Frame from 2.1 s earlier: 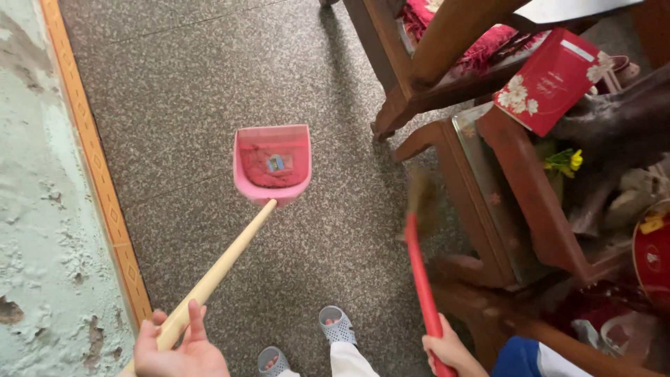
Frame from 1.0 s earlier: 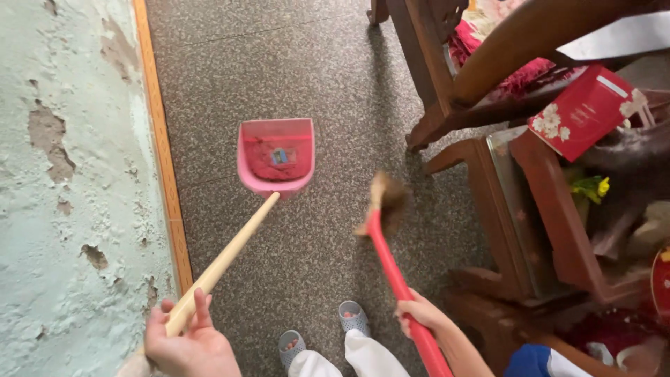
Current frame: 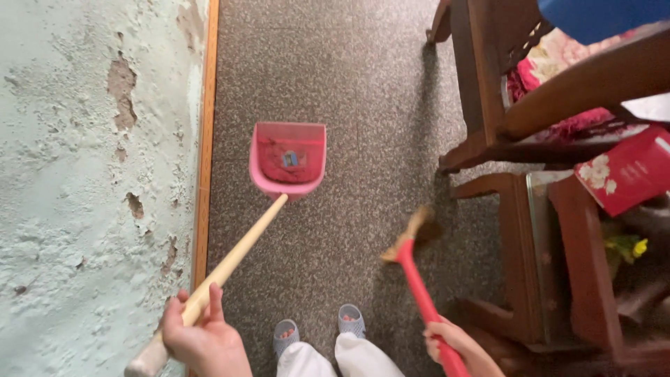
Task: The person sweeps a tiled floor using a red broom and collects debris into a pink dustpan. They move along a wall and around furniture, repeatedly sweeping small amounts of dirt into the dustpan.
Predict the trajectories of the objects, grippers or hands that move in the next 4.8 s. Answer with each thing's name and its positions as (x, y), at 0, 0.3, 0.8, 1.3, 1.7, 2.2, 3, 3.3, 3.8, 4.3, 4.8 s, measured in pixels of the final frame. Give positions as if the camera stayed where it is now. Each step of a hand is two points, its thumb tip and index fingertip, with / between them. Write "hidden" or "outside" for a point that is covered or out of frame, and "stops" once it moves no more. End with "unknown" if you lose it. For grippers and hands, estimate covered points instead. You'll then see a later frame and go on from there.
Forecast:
pink dustpan with wooden handle: (287, 168) (278, 182) (207, 183) (205, 195) (218, 184) (213, 150) (221, 118) (239, 142) (289, 191) (277, 205) (275, 216)
straw broom with red handle: (415, 281) (392, 258) (401, 229) (313, 307) (305, 295) (382, 158) (404, 162) (408, 115) (316, 161) (283, 242) (303, 141)
left hand: (168, 305)/(175, 299) (161, 337)/(168, 326) (98, 357)/(100, 354) (84, 350)/(95, 348) (111, 368)/(115, 367) (114, 355)/(111, 351) (124, 297)/(124, 297) (169, 287)/(168, 288) (263, 271)/(270, 275) (295, 281)/(296, 285) (291, 290)/(293, 294)
right hand: (429, 332)/(430, 330) (397, 279)/(400, 279) (410, 253)/(416, 255) (365, 349)/(363, 342) (353, 329)/(332, 308) (410, 185)/(396, 165) (444, 179)/(420, 167) (431, 138)/(420, 112) (339, 167)/(345, 165) (310, 239)/(304, 242) (329, 150)/(325, 149)

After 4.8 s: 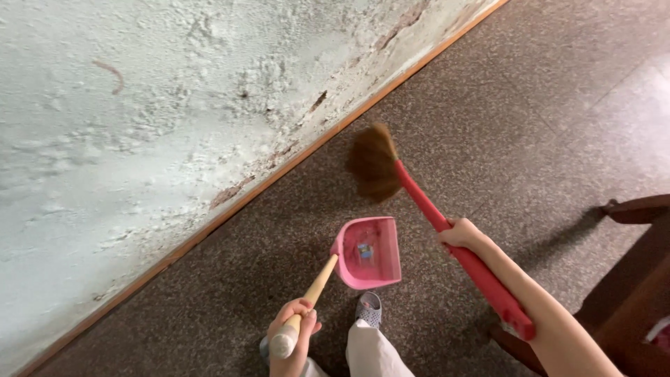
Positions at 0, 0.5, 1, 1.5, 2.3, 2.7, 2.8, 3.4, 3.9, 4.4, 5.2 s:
pink dustpan with wooden handle: (362, 252) (392, 258) (386, 252) (425, 245) (464, 224) (456, 187) (457, 179) (459, 152) (467, 140) (457, 112) (464, 131)
straw broom with red handle: (431, 214) (422, 256) (398, 238) (503, 244) (500, 240) (484, 210) (465, 192) (478, 201) (487, 158) (464, 130) (459, 149)
left hand: (314, 317)/(312, 320) (362, 302)/(356, 305) (350, 302)/(345, 306) (380, 286)/(376, 289) (413, 234)/(411, 234) (417, 195)/(416, 193) (421, 186)/(420, 184) (416, 163)/(414, 162) (415, 148)/(412, 148) (407, 129)/(405, 129) (406, 129)/(404, 131)
right hand: (443, 243)/(438, 237) (446, 288)/(431, 266) (419, 269)/(409, 258) (504, 281)/(511, 258) (496, 270)/(496, 264) (492, 256)/(492, 231) (468, 230)/(466, 210) (469, 223)/(472, 217) (481, 185)/(485, 173) (461, 150)/(456, 147) (458, 176)/(456, 167)

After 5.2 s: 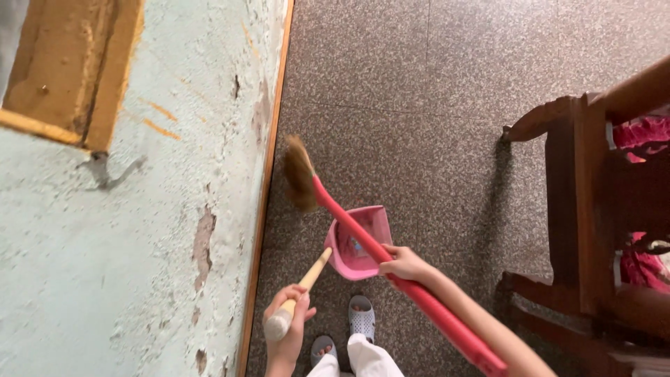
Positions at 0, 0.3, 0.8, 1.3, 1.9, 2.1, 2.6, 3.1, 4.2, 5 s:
pink dustpan with wooden handle: (354, 247) (359, 252) (355, 220) (376, 188) (366, 191) (357, 195) (345, 186) (331, 188) (313, 194) (392, 182)
straw broom with red handle: (365, 239) (412, 233) (488, 244) (559, 280) (448, 277) (431, 286) (495, 275) (400, 264) (383, 258) (543, 304)
left hand: (307, 300)/(307, 303) (306, 309)/(304, 314) (283, 265)/(284, 273) (310, 203)/(309, 211) (335, 188)/(337, 195) (331, 188)/(332, 196) (297, 188)/(302, 190) (288, 190)/(294, 191) (267, 205)/(271, 209) (295, 240)/(290, 246)
right hand: (385, 273)/(377, 251) (419, 256)/(412, 244) (525, 304)/(514, 270) (562, 340)/(564, 329) (461, 336)/(460, 308) (459, 363)/(457, 320) (498, 333)/(499, 303) (408, 316)/(406, 289) (398, 315)/(393, 286) (529, 338)/(528, 342)

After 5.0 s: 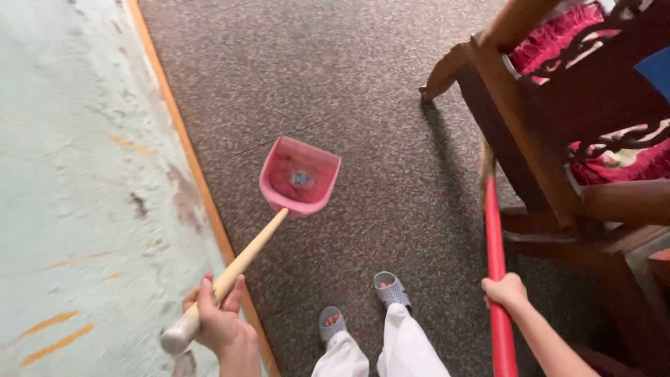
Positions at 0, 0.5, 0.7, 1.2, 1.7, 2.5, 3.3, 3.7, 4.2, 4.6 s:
pink dustpan with wooden handle: (298, 182) (347, 164) (335, 165) (319, 161) (342, 146) (320, 162) (300, 177) (271, 197) (245, 209) (230, 202)
straw broom with red handle: (495, 249) (501, 279) (503, 278) (463, 249) (483, 250) (488, 243) (481, 253) (423, 241) (435, 254) (331, 347)
left hand: (203, 282)/(202, 289) (238, 295)/(239, 291) (225, 297)/(231, 287) (225, 291)/(220, 285) (251, 270)/(246, 270) (222, 303)/(217, 301) (212, 335)/(209, 333) (187, 366)/(184, 364) outside outside
right hand: (490, 287)/(491, 291) (484, 294)/(480, 299) (487, 294)/(484, 298) (471, 331)/(474, 319) (465, 297)/(474, 291) (501, 301)/(501, 283) (484, 285)/(484, 287) (437, 277)/(432, 271) (503, 334)/(483, 306) (392, 372)/(370, 359)

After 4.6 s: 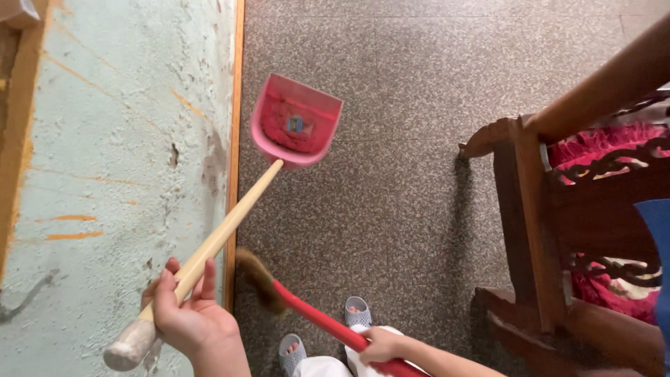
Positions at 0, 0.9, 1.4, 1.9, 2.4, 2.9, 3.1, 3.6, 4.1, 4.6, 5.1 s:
pink dustpan with wooden handle: (293, 129) (275, 111) (286, 113) (284, 82) (294, 58) (322, 73) (338, 97) (351, 140) (354, 135) (351, 133) (333, 128)
straw broom with red handle: (320, 318) (358, 260) (375, 252) (344, 250) (329, 231) (416, 237) (473, 259) (437, 251) (415, 222) (417, 205) (418, 206)
left hand: (164, 277)/(160, 276) (142, 270)/(137, 269) (132, 275)/(130, 270) (128, 194)/(127, 195) (129, 158)/(127, 160) (202, 135)/(200, 141) (234, 141)/(231, 147) (296, 150)/(297, 157) (333, 131)/(332, 139) (332, 129)/(331, 136) (308, 125)/(309, 133)
right hand: (375, 359)/(354, 344) (410, 317)/(388, 274) (393, 287)/(382, 256) (366, 298)/(361, 259) (337, 261)/(335, 234) (448, 328)/(449, 283) (486, 355)/(488, 325) (432, 268)/(430, 262) (411, 243)/(411, 236) (450, 264)/(447, 242) (403, 231)/(419, 217)

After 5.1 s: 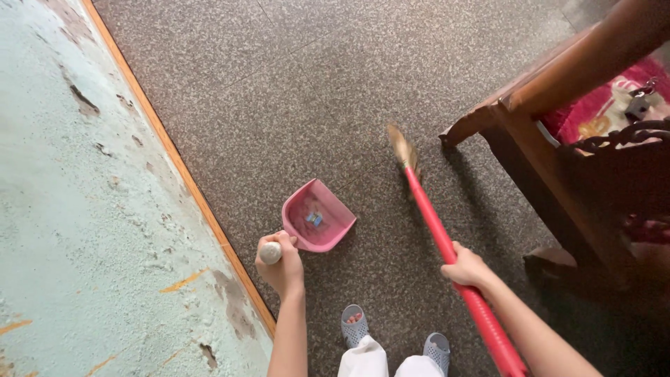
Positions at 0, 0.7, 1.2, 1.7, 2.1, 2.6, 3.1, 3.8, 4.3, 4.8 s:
pink dustpan with wooden handle: (314, 219) (300, 231) (285, 255) (259, 258) (213, 237) (258, 251) (257, 253) (249, 258) (220, 247) (185, 230)
straw broom with red handle: (442, 238) (450, 243) (384, 274) (449, 282) outside (448, 276) (453, 293) (432, 275) (423, 300) (341, 333)
left hand: (285, 232)/(290, 240) (262, 259)/(268, 260) (247, 288)/(253, 288) (187, 347)/(191, 351) outside outside outside outside outside outside
right hand: (439, 277)/(448, 247) (488, 304)/(475, 263) (420, 326)/(407, 294) (500, 354)/(490, 336) outside (480, 304)/(455, 275) (516, 336)/(471, 288) (462, 304)/(440, 271) (471, 351)/(440, 295) (395, 375)/(371, 342)

